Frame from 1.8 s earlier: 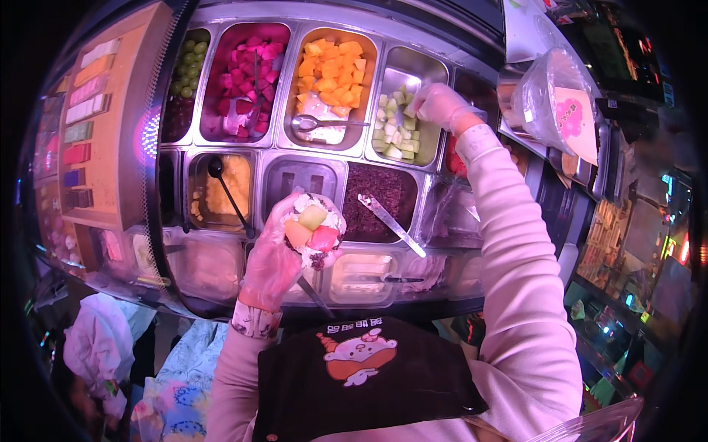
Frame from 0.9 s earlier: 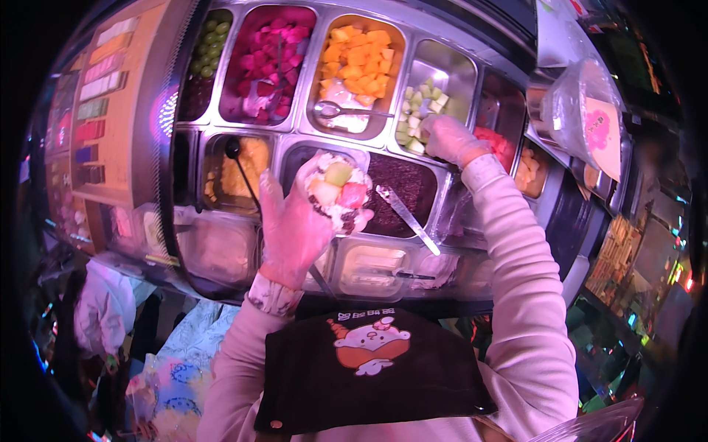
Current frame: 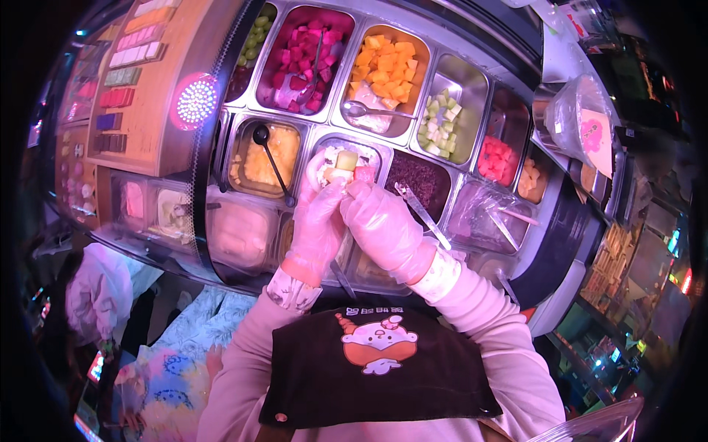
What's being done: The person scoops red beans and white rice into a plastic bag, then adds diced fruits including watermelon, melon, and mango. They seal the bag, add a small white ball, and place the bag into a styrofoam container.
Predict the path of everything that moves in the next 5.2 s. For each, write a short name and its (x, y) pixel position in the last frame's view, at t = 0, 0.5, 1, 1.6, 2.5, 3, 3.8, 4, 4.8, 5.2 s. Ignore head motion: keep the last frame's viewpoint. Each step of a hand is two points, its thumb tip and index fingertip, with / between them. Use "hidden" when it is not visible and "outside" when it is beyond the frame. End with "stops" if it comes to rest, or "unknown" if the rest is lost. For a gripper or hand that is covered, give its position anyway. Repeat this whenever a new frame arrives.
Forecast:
fruit-filled white mochi wrap: (338, 175) (316, 167) (324, 169) (324, 167) (337, 121) (333, 131) (312, 130) (310, 132) (297, 156) (284, 154)
metal mango spoon: (374, 112) (372, 112) (382, 117) (378, 110) (378, 123) (397, 98) (362, 107) stops
metal dragon fruit spoon: (316, 64) (316, 64) (316, 64) (316, 64) (316, 64) (316, 64) (316, 64) (316, 64) (316, 64) (325, 82)
pale green melon cube: (352, 188) (335, 188) (319, 188) (319, 187) (335, 137) (325, 143) (309, 155) (305, 158) (287, 174) hidden
orange mango chunk: hidden hidden hidden hidden (355, 112) (333, 142) (325, 151) (327, 157) (302, 170) (288, 172)
orange mango chunk: hidden hidden hidden hidden (351, 99) (321, 125) (299, 127) (291, 131) (287, 148) (276, 149)
left hand: (336, 177)/(330, 150) (312, 171)/(300, 137) (307, 170)/(306, 138) (302, 168)/(309, 135) (321, 113)/(319, 93) (321, 127)/(319, 100) (308, 129)/(305, 102) (303, 132)/(300, 107) (280, 148)/(286, 130) (268, 149)/(274, 131)
right hand: (349, 211)/(347, 204) (380, 122)/(389, 116) (384, 115)/(386, 133) (388, 113)/(385, 106) (386, 142)/(384, 160) (406, 116)/(415, 121) (325, 162)/(324, 129) (330, 170)/(327, 143) (312, 49)/(318, 25) (327, 71)/(337, 73)

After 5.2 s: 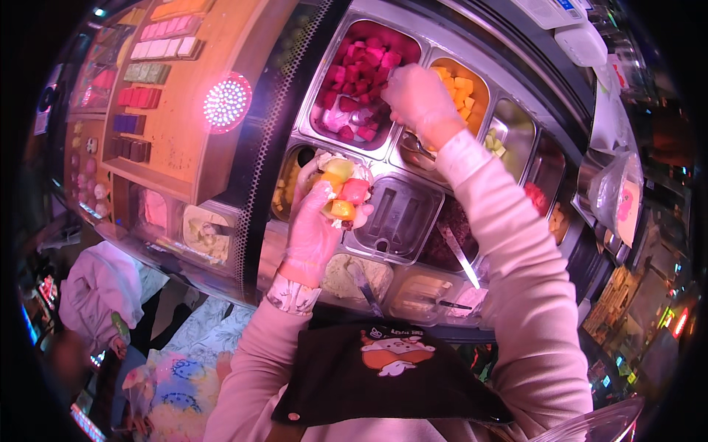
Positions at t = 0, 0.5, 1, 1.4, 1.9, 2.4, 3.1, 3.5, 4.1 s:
fruit-filled white mochi wrap: (338, 189) (331, 190) (342, 176) (343, 165) (339, 173) (350, 199) (334, 197) (341, 201) (353, 211)
metal dragon fruit spoon: (378, 106) (366, 121) (398, 155) (388, 180) (396, 114) (379, 110) (361, 107) stops
orange mango chunk: (342, 209) (337, 212) (344, 196) (353, 184) (340, 197) (349, 229) (344, 228) (341, 227) (350, 241)
orange mango chunk: (330, 182) (317, 188) (319, 171) (322, 163) (316, 176) (330, 204) (323, 203) (319, 202) (336, 213)
magenta dragon fruit piece: hidden (343, 106) (356, 138) (359, 145) (349, 159) (369, 198) (362, 195) (359, 193) (374, 210)
green grape: hidden hidden hidden hidden hidden hidden (337, 200) (337, 209) (353, 224)
left hand: (323, 184)/(327, 160) (303, 187)/(327, 166) (299, 172)/(328, 148) (308, 166)/(319, 132) (300, 179)/(330, 146) (321, 208)/(333, 163) (310, 194)/(330, 168) (308, 205)/(329, 171) (322, 212)/(334, 175)
right hand: (383, 96)/(392, 98) (383, 114)/(385, 116) (422, 194)/(427, 178) (395, 242)/(393, 216) (422, 142)/(417, 142) (307, 68)/(307, 63) (345, 213)/(325, 181) (304, 83)/(298, 76) (311, 85)/(305, 76)

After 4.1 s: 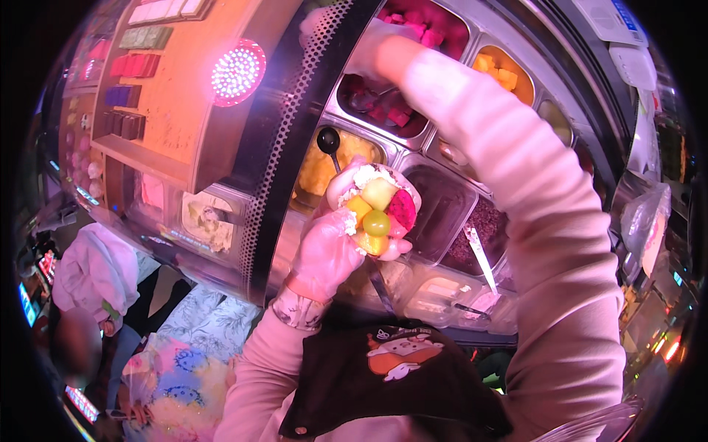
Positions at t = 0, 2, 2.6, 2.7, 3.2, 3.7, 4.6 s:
fruit-filled white mochi wrap: (377, 208) (442, 325) (459, 320) (465, 319) (489, 318) (504, 313) (525, 327)
orange mango chunk: (372, 242) (407, 345) (430, 342) (434, 342) (453, 339) (465, 321) hidden
orange mango chunk: (357, 209) (425, 320) (451, 320) (456, 320) (472, 317) hidden hidden
magenta dragon fruit piece: (402, 209) (446, 321) (463, 324) (468, 324) (486, 317) (499, 302) (540, 317)
green grape: (376, 223) (426, 333) (445, 334) (450, 334) (469, 330) (482, 314) hidden
red grape: hidden (434, 309) (458, 309) (462, 309) (480, 305) (494, 286) (518, 316)
left hand: (342, 208)/(356, 163) (417, 333)/(446, 287) (451, 332)/(467, 286) (454, 332)/(471, 286) (470, 331)/(487, 281) (492, 308)/(504, 266) (502, 323)/(539, 293)
right hand: (332, 58)/(326, 48) (501, 319)/(484, 306) (494, 294)/(482, 289) (509, 289)/(499, 281) (563, 269)/(550, 256) (591, 280)/(586, 258) (499, 338)/(519, 362)

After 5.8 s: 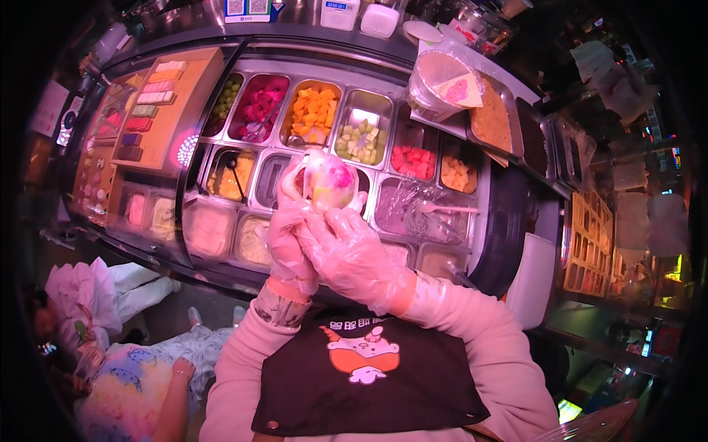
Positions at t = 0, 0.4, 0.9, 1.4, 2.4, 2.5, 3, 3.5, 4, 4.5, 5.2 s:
fruit-filled white mochi wrap: (327, 183) (312, 196) (297, 209) (292, 212) (307, 236) (305, 245) (291, 212) (289, 202) (306, 212) (321, 222) (342, 260)
magenta dragon fruit piece: (340, 177) (321, 189) (300, 204) (292, 205) (317, 235) (314, 231) (300, 210) (290, 197) (320, 213) hidden hidden
left hand: (297, 207)/(302, 161) (309, 227)/(299, 174) (292, 242)/(280, 188) (288, 241)/(271, 190) (311, 261)/(281, 210) (307, 261)/(281, 212) (297, 239)/(270, 196) (297, 223)/(265, 186) (303, 238)/(275, 202) (319, 243)/(303, 205) (344, 269)/(345, 206)
right hand: (315, 258)/(306, 219) (319, 280)/(303, 252) (334, 211)/(326, 199) (326, 208)/(329, 205) (323, 223)/(326, 209) (309, 252)/(299, 239) (319, 227)/(318, 221) (351, 201)/(344, 191) (356, 179)/(354, 171) (334, 220)/(329, 196) (340, 234)/(335, 234)

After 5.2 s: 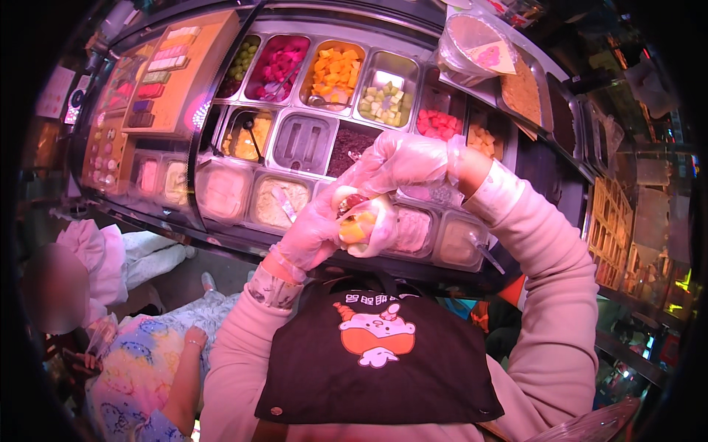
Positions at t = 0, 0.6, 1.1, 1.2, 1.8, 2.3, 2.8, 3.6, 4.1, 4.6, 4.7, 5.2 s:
fruit-filled white mochi wrap: (364, 223) (365, 193) (376, 189) (375, 188) (381, 188) (373, 209) (415, 202) (455, 188) (483, 180) (505, 186) (494, 186) (478, 171)
left hand: (366, 232)/(369, 166) (342, 179)/(370, 153) (378, 152)/(392, 160) (375, 155)/(387, 162) (374, 160)/(389, 167) (372, 181)/(396, 178) (377, 185)/(414, 177) (450, 158)/(463, 160) (471, 148)/(479, 149) (489, 148)/(505, 171) (475, 121)/(498, 168) (486, 175)/(502, 148)
right hand: (363, 195)/(357, 195) (364, 153)/(355, 156) (377, 155)/(370, 154) (377, 153)/(370, 151) (376, 143)/(368, 146) (367, 210)/(364, 197) (445, 263)/(450, 211) (659, 109)/(657, 112) (640, 88)/(640, 86) (574, 144)/(576, 125) (538, 163)/(520, 148) (495, 165)/(457, 138)

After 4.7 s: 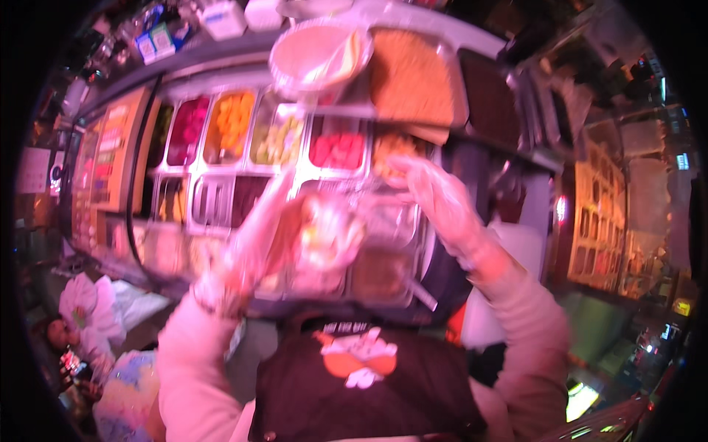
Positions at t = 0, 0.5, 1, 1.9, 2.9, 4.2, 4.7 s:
fruit-filled white mochi wrap: (331, 232) (319, 215) (267, 235) (283, 283) (282, 263) (260, 250) (267, 239)
left hand: (287, 162)/(340, 205) (329, 217)/(341, 179) (215, 252)/(243, 197) (282, 275)/(282, 246) (291, 250)/(291, 235) (231, 228)/(257, 213) (248, 219)/(278, 202)
right hand: (407, 180)/(390, 164) (335, 204)/(296, 180) (317, 224)/(284, 181) (285, 269)/(286, 260) (291, 254)/(304, 190) (316, 234)/(308, 220) (259, 273)/(249, 246)

